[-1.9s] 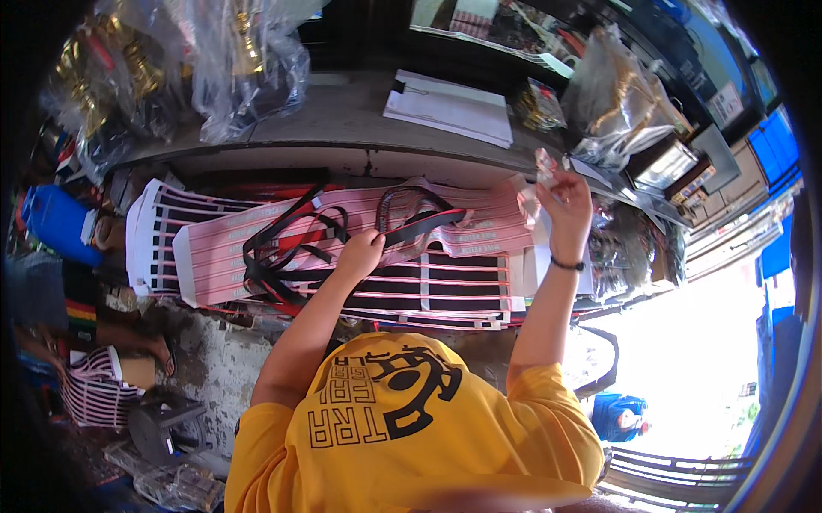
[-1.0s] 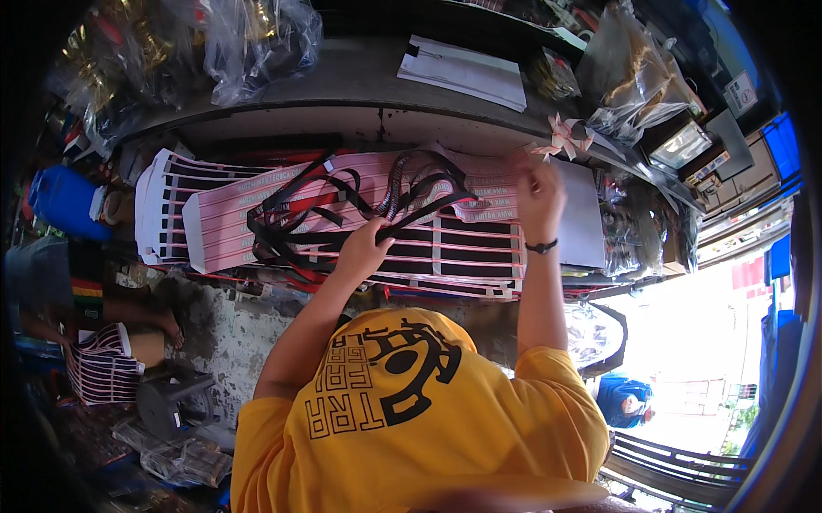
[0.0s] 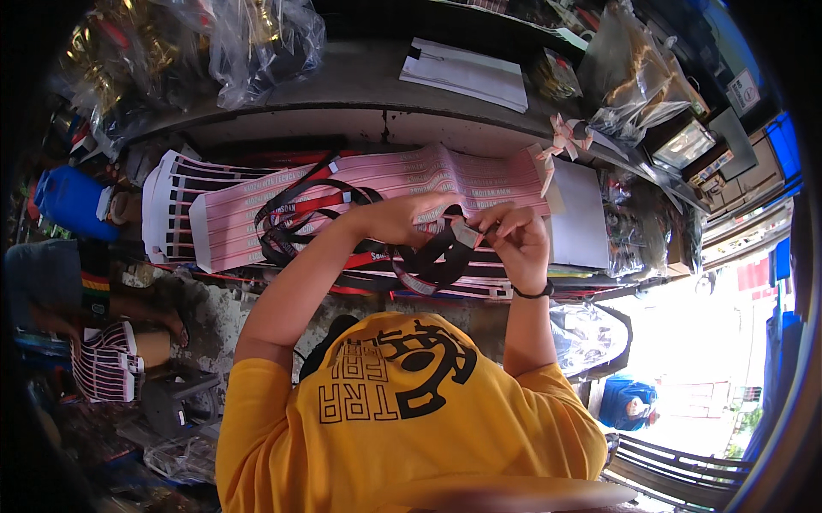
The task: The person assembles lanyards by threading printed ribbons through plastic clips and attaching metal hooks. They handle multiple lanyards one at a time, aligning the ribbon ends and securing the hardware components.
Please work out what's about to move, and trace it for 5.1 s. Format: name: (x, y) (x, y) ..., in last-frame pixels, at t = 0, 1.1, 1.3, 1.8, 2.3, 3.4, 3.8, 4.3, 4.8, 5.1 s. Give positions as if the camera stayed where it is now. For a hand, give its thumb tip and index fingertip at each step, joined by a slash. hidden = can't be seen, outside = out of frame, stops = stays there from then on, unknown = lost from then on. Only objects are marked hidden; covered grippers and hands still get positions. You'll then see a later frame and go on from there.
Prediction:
bunch of red and black printed lanyard ribbons: (405, 250) (383, 262) (387, 260) (384, 249) (367, 222) (365, 220) (381, 224) (389, 228) (403, 220) (401, 215)
pink-stained tape strip: (465, 233) (433, 170) (440, 174) (457, 189) (411, 154) (410, 146) (443, 142) (493, 157) (479, 148) (507, 141)
left hand: (436, 238)/(455, 210) (415, 206)/(394, 155) (409, 184)/(420, 160) (436, 183)/(453, 178) (401, 169)/(401, 165) (385, 141)/(387, 154) (435, 160)/(436, 155) (414, 141)/(417, 154) (451, 163)/(454, 161) (437, 165)/(440, 156)
right hand: (486, 236)/(503, 232) (459, 181)/(457, 171) (465, 182)/(462, 167) (488, 179)/(483, 175) (436, 154)/(437, 133) (419, 162)/(419, 154) (450, 139)/(449, 133) (501, 135)/(503, 131) (501, 137)/(505, 131) (532, 145)/(543, 141)

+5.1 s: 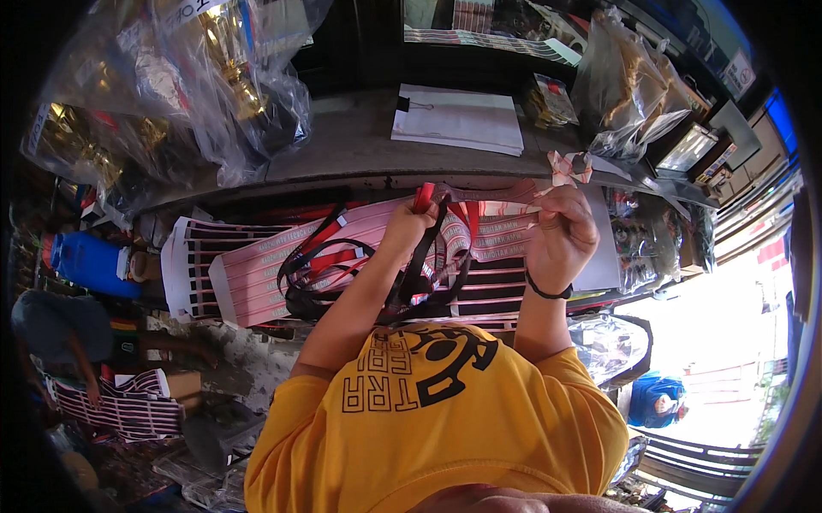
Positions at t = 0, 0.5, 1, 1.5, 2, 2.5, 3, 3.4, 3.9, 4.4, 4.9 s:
bunch of red and black printed lanyard ribbons: (408, 280) (411, 283) (410, 291) (417, 293) (426, 288) (431, 289) (429, 282) (419, 278) (416, 281) (420, 284) (402, 282)
pink-stained tape strip: (501, 208) (523, 202) (530, 204) (543, 210) (578, 195) (538, 187) (544, 187) (531, 181) (521, 174) (530, 180) (569, 154)
left hand: (440, 216)/(442, 207) (432, 213)/(437, 209) (447, 217)/(438, 199) (440, 233)/(442, 223) (413, 233)/(421, 233) (478, 222)/(469, 203) (480, 220)/(480, 223) (457, 208)/(456, 215) (481, 220)/(473, 196) (462, 212)/(466, 205) (426, 200)/(429, 198)
right hand: (527, 207)/(536, 205) (583, 187)/(584, 181) (585, 189)/(584, 182) (583, 194)/(585, 188) (618, 172)/(619, 167) (582, 136)/(581, 129) (611, 152)/(610, 147) (603, 154)/(606, 147) (557, 131)/(557, 125) (597, 142)/(602, 136) (567, 154)/(572, 143)

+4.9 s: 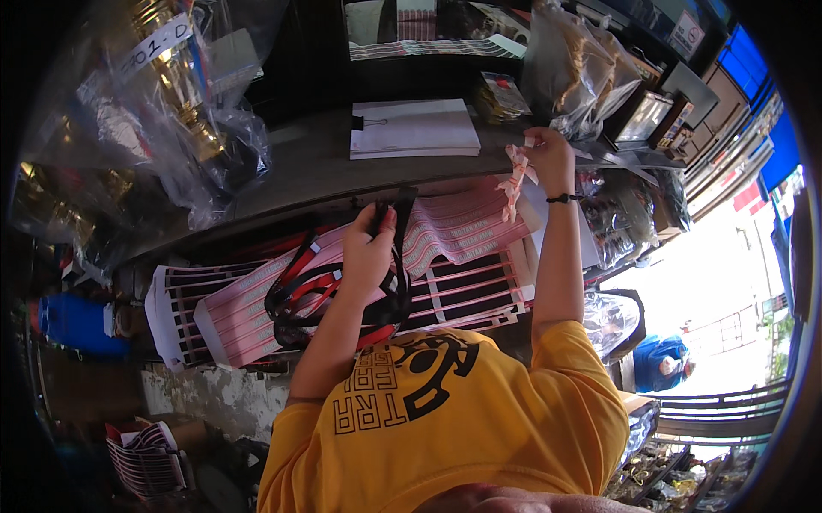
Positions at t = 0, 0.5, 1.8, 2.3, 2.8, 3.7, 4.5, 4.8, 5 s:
bunch of red and black printed lanyard ribbons: (383, 298) (376, 306) (360, 297) (361, 298) (365, 311) (368, 303) (254, 336) (217, 321) (230, 313)
left hand: (393, 214)/(395, 211) (393, 211)/(395, 217) (362, 217)/(347, 209) (331, 212)/(337, 203) (343, 223)/(331, 207) (343, 230)/(335, 219) (93, 152)/(156, 147) (90, 155)/(112, 132) (135, 162)/(135, 128)
right hand: (525, 145)/(528, 134) (519, 136)/(526, 122) (378, 221)/(364, 179) (368, 207)/(368, 185) (385, 195)/(378, 174) (385, 197)/(375, 196) (249, 57)/(226, 54) (154, 98)/(147, 73) (139, 128)/(134, 101)

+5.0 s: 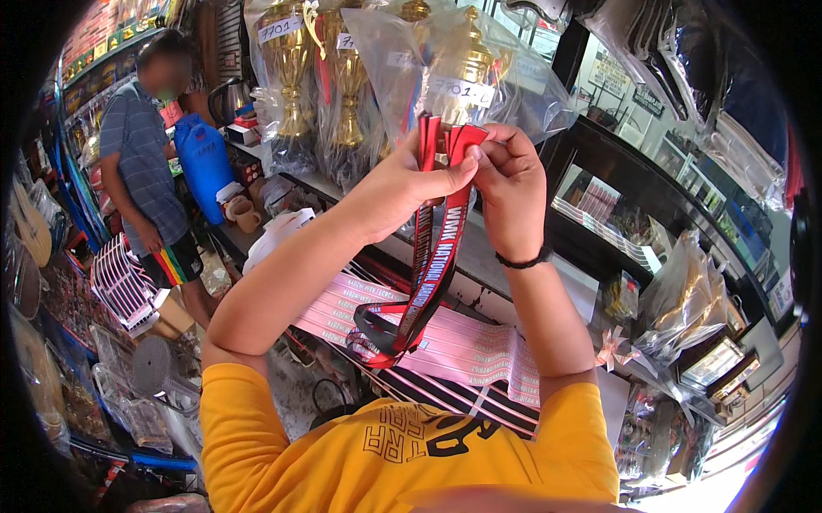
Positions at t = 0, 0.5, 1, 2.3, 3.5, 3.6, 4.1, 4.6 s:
bunch of red and black printed lanyard ribbons: (424, 276) (418, 280) (403, 245) (255, 230) (219, 272) (174, 284) (124, 422) (229, 322)
left hand: (476, 166)/(467, 144) (457, 209)/(471, 186) (458, 145)/(458, 146) (151, 81)/(155, 78) (117, 282)/(140, 183) (74, 246)/(110, 133) unknown
right hand: (471, 147)/(478, 131) (452, 176)/(453, 145) (458, 107)/(435, 93) outside (187, 89)/(178, 96) (169, 95)/(160, 101) (46, 168)/(43, 172) (176, 231)/(153, 220)

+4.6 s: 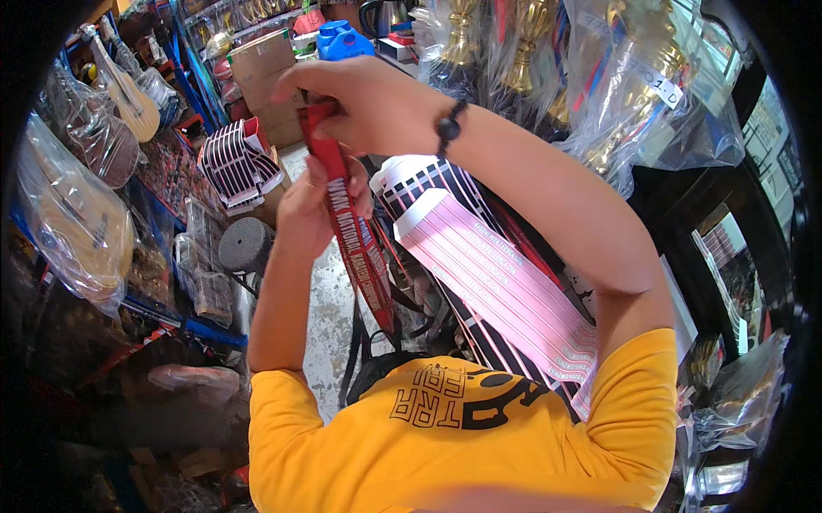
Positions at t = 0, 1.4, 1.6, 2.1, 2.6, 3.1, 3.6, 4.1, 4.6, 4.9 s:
bunch of red and black printed lanyard ribbons: (357, 237) (494, 261) (503, 268) (519, 280) (530, 278) (540, 293) (549, 294) stops
left hand: (300, 151)/(362, 148) (474, 243)/(518, 260) (483, 250)/(522, 265) (500, 260)/(533, 280) (515, 259)/(546, 275) (531, 277)/(546, 303) (539, 277)/(557, 303) (542, 279)/(560, 303) stops
right hand: (322, 124)/(293, 107) (533, 240)/(526, 218) (541, 254)/(529, 226) (540, 271)/(545, 243) (557, 287)/(563, 265) (563, 283)/(571, 266) (577, 286)/(581, 261) (578, 285)/(587, 270) stops

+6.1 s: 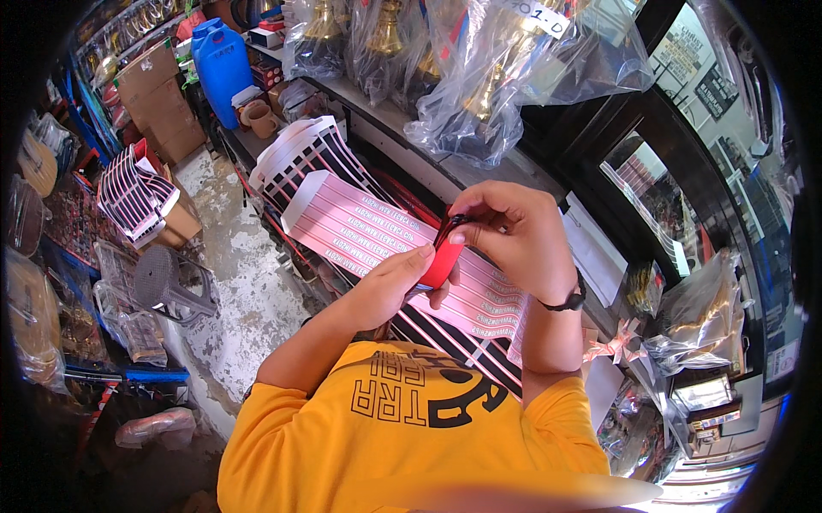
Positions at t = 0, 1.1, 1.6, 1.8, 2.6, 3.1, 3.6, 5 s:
bunch of red and black printed lanyard ribbons: (439, 263) (448, 270) (446, 259) (451, 251) (436, 282) (436, 279) (437, 278) (379, 320)
left hand: (424, 240)/(454, 276) (432, 245)/(453, 300) (428, 234)/(462, 278) (431, 238)/(465, 270) (431, 254)/(472, 261) (428, 249)/(468, 261) (430, 245)/(466, 272) (422, 230)/(453, 236)
right hand: (464, 230)/(462, 211) (481, 268)/(453, 219) (488, 239)/(451, 182) (482, 242)/(452, 194) (457, 242)/(454, 220) (461, 246)/(466, 235) (460, 246)/(463, 238) (446, 247)/(432, 220)

